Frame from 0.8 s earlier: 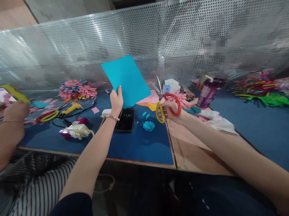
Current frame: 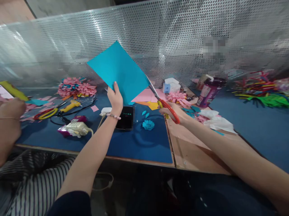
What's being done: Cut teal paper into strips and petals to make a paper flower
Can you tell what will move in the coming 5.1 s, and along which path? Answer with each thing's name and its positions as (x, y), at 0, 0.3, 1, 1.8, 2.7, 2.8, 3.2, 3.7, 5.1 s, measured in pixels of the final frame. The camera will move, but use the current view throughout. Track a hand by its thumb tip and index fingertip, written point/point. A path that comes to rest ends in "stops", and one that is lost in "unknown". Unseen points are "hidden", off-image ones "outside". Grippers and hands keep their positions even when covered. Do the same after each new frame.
teal paper sheet: (119, 72) (123, 71) (123, 69) stops
left hand: (116, 82)/(118, 83) (122, 83)/(120, 81) stops

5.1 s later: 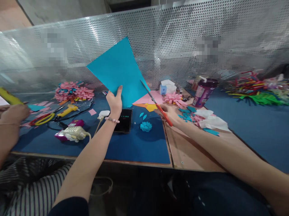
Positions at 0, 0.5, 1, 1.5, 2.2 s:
teal paper sheet: (119, 72) (122, 73) (125, 74) (127, 78) (130, 84)
left hand: (121, 86)/(120, 86) (123, 87)/(122, 85) (125, 87)/(123, 87) (128, 89)/(127, 90) (130, 93)/(128, 92)
right hand: (154, 111)/(158, 112) (154, 110)/(155, 111) (154, 107)/(155, 112) (155, 105)/(156, 112) (158, 104)/(162, 113)

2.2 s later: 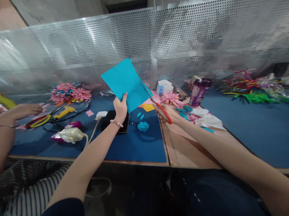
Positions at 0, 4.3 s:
red and yellow scissors: (158, 105) (172, 117)
right hand: (154, 103)/(159, 112) (174, 122)/(176, 123)

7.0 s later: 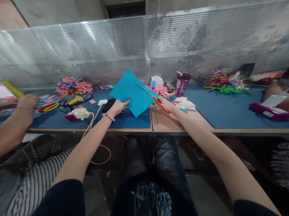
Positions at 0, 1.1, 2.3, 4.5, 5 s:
left hand: (131, 100)/(125, 104) (131, 100)/(130, 98) (131, 100)/(131, 99) (130, 100)/(131, 95) (130, 100)/(131, 94)

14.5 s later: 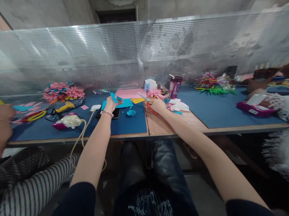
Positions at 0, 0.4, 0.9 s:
teal paper strip: (125, 96) (131, 100) (138, 109)
right hand: (149, 102)/(152, 104) (150, 106)/(153, 105) (140, 106)/(141, 110)

